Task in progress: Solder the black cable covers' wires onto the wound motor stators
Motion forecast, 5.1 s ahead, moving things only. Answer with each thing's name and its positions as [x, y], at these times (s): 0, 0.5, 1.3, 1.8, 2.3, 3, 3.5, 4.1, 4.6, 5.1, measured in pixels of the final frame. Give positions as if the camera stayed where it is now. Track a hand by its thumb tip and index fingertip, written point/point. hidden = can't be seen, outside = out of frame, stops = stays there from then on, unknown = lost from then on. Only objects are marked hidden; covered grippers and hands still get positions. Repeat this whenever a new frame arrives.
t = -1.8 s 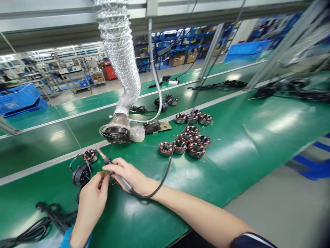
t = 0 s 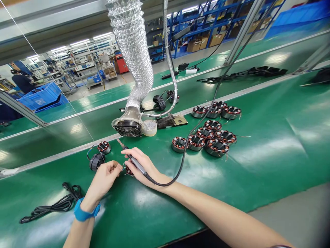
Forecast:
grey soldering iron: [136, 163] [154, 163] [154, 163] [153, 163] [135, 168] [126, 170] [126, 170] [130, 174] [139, 168] [153, 177]
thin silver solder wire: [87, 130] [86, 129] [86, 130] [87, 130] [88, 130] [97, 147] [96, 148] [95, 148] [86, 133] [85, 133]
left hand: [123, 165]/[121, 173] [124, 166]/[122, 173] [124, 165]/[122, 173] [123, 165]/[122, 173] [123, 165]/[120, 174] [128, 174]/[123, 170] unknown
right hand: [128, 161]/[121, 154] [138, 158]/[135, 167] [138, 158]/[135, 167] [137, 157]/[134, 165] [126, 164]/[118, 157] [124, 175]/[115, 163] [125, 176]/[117, 164] [127, 180]/[119, 163] [133, 169]/[126, 159] [142, 170]/[138, 166]

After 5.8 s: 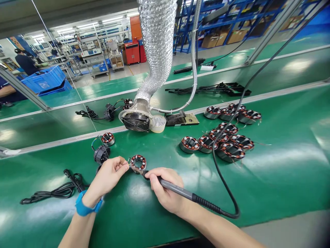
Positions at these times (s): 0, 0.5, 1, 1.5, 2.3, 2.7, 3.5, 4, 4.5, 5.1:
grey soldering iron: [169, 185] [173, 184] [174, 184] [173, 183] [163, 184] [166, 186] [169, 190] [169, 191] [170, 193] [148, 179]
thin silver solder wire: [92, 122] [92, 122] [92, 123] [92, 122] [90, 118] [89, 120] [88, 115] [84, 116] [87, 116] [88, 117]
left hand: [132, 165]/[129, 169] [132, 164]/[128, 169] [132, 164]/[128, 169] [132, 164]/[128, 169] [132, 167]/[126, 171] [130, 165]/[125, 169] [131, 157]/[123, 164] [126, 161]/[119, 167] [130, 157]/[123, 163] [134, 165]/[124, 170]
right hand: [152, 173]/[146, 178] [155, 172]/[149, 176] [156, 173]/[150, 177] [156, 170]/[150, 173] [150, 170]/[145, 167] [152, 173]/[146, 170] [155, 175]/[149, 172] [154, 175]/[149, 172] [154, 177]/[149, 174] [142, 173]/[133, 164]

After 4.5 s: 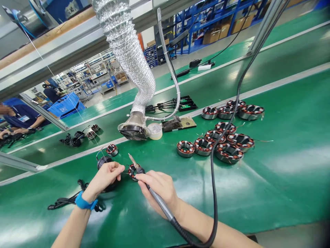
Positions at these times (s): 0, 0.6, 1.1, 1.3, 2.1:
grey soldering iron: [154, 194] [142, 184] [140, 179] [141, 180] [147, 182]
copper-wound motor stator: [134, 172] [133, 173] [132, 174] [132, 173] [112, 150]
left hand: [126, 165]/[124, 171] [130, 172]/[123, 177] [131, 171]/[127, 179] [130, 168]/[126, 175] [118, 151]/[116, 151]
right hand: [141, 180]/[136, 178] [136, 179]/[128, 170] [136, 175]/[128, 167] [138, 175]/[129, 167] [141, 175]/[133, 169]

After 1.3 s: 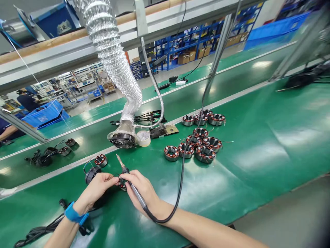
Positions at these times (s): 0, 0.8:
copper-wound motor stator: [123, 183] [101, 161]
left hand: [122, 177]/[117, 186] [108, 160]/[106, 161]

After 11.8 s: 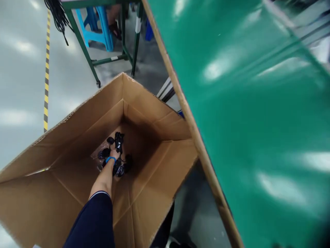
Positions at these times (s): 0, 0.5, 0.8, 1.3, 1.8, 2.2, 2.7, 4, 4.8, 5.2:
bundle of black cables with round covers: [117, 152] [117, 152] [117, 159] [97, 180] hidden hidden hidden hidden hidden hidden
left hand: [121, 151]/[119, 149] [121, 152]/[119, 151] [119, 155]/[117, 153] [113, 160]/[100, 162] unknown

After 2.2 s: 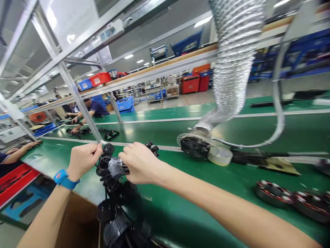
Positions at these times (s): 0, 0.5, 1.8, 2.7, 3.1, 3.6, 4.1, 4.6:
bundle of black cables with round covers: [117, 176] [172, 191] [157, 178] [155, 176] [154, 175] [155, 175] [149, 162] [151, 152]
left hand: [100, 145]/[93, 156] [168, 237]/[173, 227] [139, 162]/[139, 161] [132, 158]/[132, 157] [148, 167]/[148, 172] [148, 169]/[146, 172] [157, 115]/[153, 120] [186, 43]/[187, 34]
right hand: [129, 171]/[127, 164] [187, 202]/[190, 194] [150, 150]/[150, 151] [155, 150]/[156, 151] [155, 152]/[155, 154] [152, 154]/[153, 153] [156, 147]/[154, 147] [156, 142]/[152, 149]

